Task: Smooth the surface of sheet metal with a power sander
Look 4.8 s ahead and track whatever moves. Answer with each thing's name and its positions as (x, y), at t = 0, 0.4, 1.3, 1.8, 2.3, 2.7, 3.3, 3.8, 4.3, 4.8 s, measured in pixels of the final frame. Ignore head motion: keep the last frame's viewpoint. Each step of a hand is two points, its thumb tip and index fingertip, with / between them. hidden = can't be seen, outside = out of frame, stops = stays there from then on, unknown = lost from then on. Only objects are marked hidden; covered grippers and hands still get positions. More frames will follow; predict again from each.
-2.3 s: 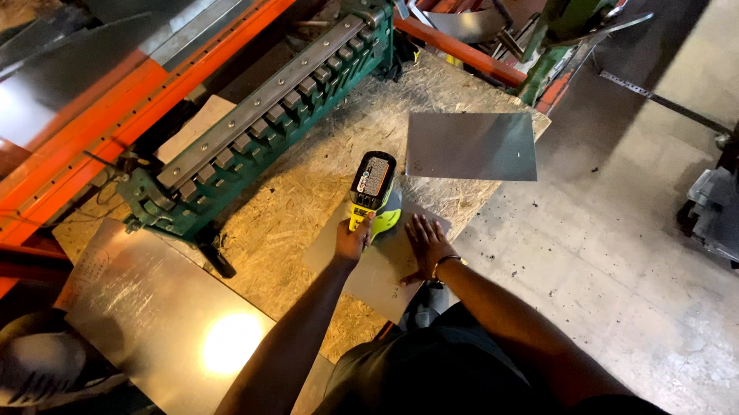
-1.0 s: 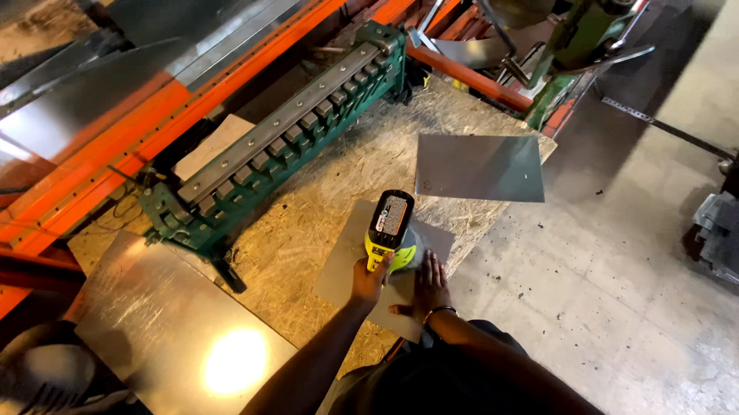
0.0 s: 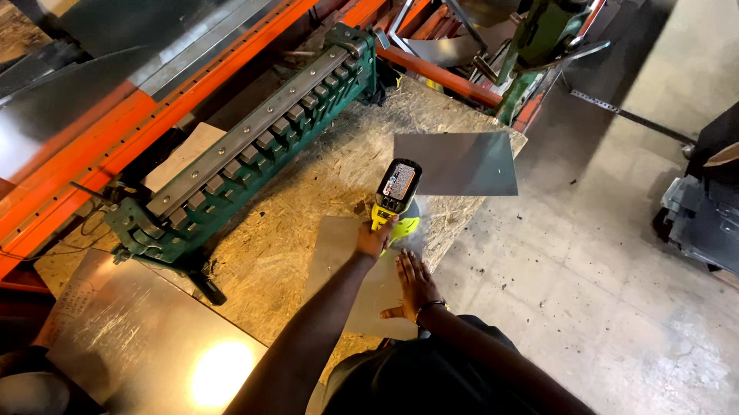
yellow-green cordless power sander: (397, 202) (388, 209) (350, 274) (351, 265) (311, 237) (328, 225) (375, 207) (403, 206) (375, 206) (340, 245)
left hand: (399, 217)/(389, 241) (382, 225)/(375, 242) (351, 303)/(346, 315) (350, 293)/(345, 305) (312, 254)/(314, 279) (331, 240)/(331, 261) (378, 221)/(371, 245) (401, 223)/(390, 242) (368, 223)/(364, 232) (333, 267)/(331, 289)
right hand: (385, 314)/(395, 258) (389, 329)/(394, 259) (396, 321)/(394, 255) (394, 319)/(395, 255) (398, 318)/(393, 257) (400, 321)/(392, 257) (393, 322)/(394, 258) (393, 321)/(394, 264) stops

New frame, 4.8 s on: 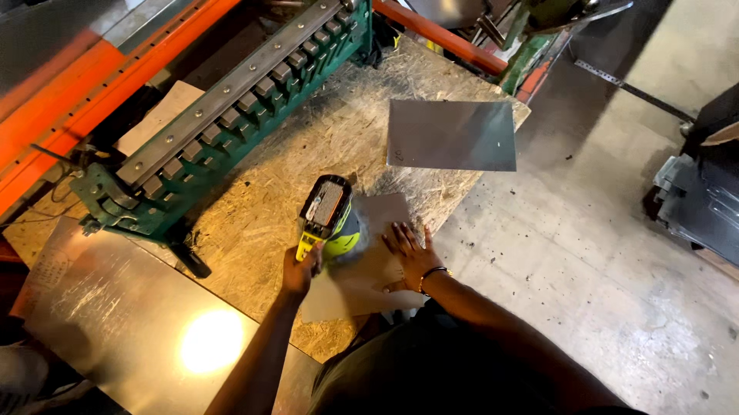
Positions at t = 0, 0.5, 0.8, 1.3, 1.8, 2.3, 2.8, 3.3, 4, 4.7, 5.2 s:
yellow-green cordless power sander: (329, 219) (344, 245) (354, 250) (334, 241) (300, 204) (305, 194) (334, 220) (355, 242) (328, 214) (294, 195) (317, 219)
left hand: (322, 242)/(320, 265) (339, 273)/(333, 289) (352, 276)/(344, 292) (330, 269)/(325, 285) (298, 223)/(301, 247) (306, 212)/(309, 237) (334, 244)/(332, 265) (355, 270)/(348, 284) (317, 231)/(320, 257) (284, 209)/(295, 234) (310, 237)/(315, 259)
right hand: (387, 294)/(382, 235) (385, 293)/(384, 235) (384, 294)/(384, 234) (381, 292)/(382, 234) (381, 290)/(384, 237) (394, 264)/(380, 234) (377, 289)/(378, 230) (380, 288)/(384, 229) (380, 285)/(382, 229) (391, 264)/(383, 230) (378, 288)/(383, 230)

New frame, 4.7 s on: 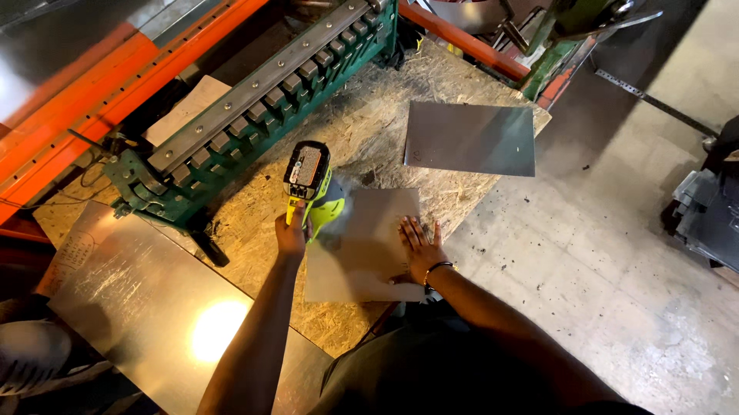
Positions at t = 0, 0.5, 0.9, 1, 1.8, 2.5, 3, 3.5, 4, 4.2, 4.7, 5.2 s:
yellow-green cordless power sander: (312, 187) (333, 212) (369, 233) (373, 236) (331, 203) (329, 198) (359, 231) (358, 243) (327, 229) (324, 216) (343, 228) (377, 244)
left hand: (302, 201)/(311, 226) (325, 229)/(330, 252) (357, 254)/(355, 274) (358, 256)/(356, 276) (314, 217)/(320, 243) (315, 215)/(323, 240) (348, 253)/(349, 271) (342, 263)/(344, 280) (311, 246)/(322, 267) (310, 235)/(323, 256) (335, 248)/(344, 266) (376, 271)/(388, 287)
right hand: (403, 261)/(397, 227) (390, 284)/(397, 227) (396, 281)/(398, 229) (395, 281)/(398, 229) (388, 283)/(399, 227) (390, 280)/(398, 227) (390, 283)/(398, 228) (393, 282)/(400, 229) (397, 296)/(402, 241) (400, 291)/(401, 257) (399, 276)/(387, 224) (414, 269)/(392, 220)

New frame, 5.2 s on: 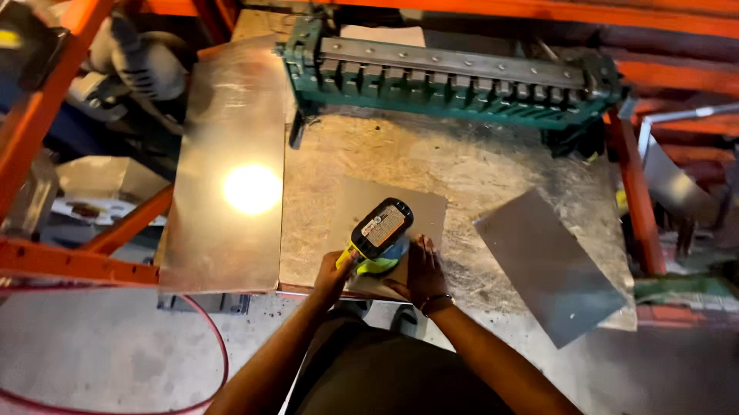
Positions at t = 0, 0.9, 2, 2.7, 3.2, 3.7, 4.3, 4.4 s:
yellow-green cordless power sander: (379, 237) (346, 244) (359, 252) (373, 233) (380, 202) (388, 205) (386, 196) (388, 195)
small square matte metal sheet: (386, 237) (391, 238) (396, 238) (398, 242) (401, 244) stops
left hand: (357, 252)/(352, 271) (328, 263)/(335, 284) (340, 270)/(345, 293) (355, 246)/(358, 270) (362, 214)/(363, 237) (371, 216)/(371, 239) (372, 206)/(370, 229) (373, 202)/(372, 226)
right hand: (386, 287)/(411, 240) (397, 296)/(417, 247) (400, 298)/(418, 249) (399, 299)/(418, 249) (398, 296)/(419, 247) (400, 294)/(424, 248) stops

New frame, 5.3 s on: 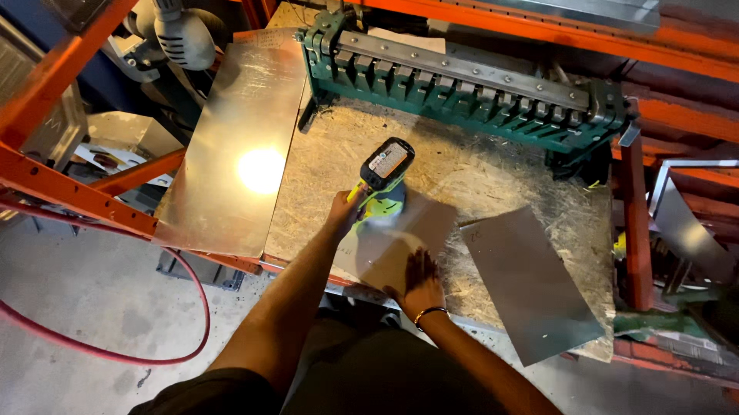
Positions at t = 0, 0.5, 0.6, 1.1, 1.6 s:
yellow-green cordless power sander: (382, 179) (380, 172) (381, 170) (383, 176) (384, 221)
left hand: (369, 185)/(365, 211) (367, 178)/(365, 205) (367, 176)/(365, 203) (370, 185)/(367, 207) (365, 231)/(361, 250)
right hand: (384, 291)/(411, 255) (385, 293)/(411, 258) (385, 292)/(411, 258) (401, 279)/(409, 261) (417, 249)/(415, 226)

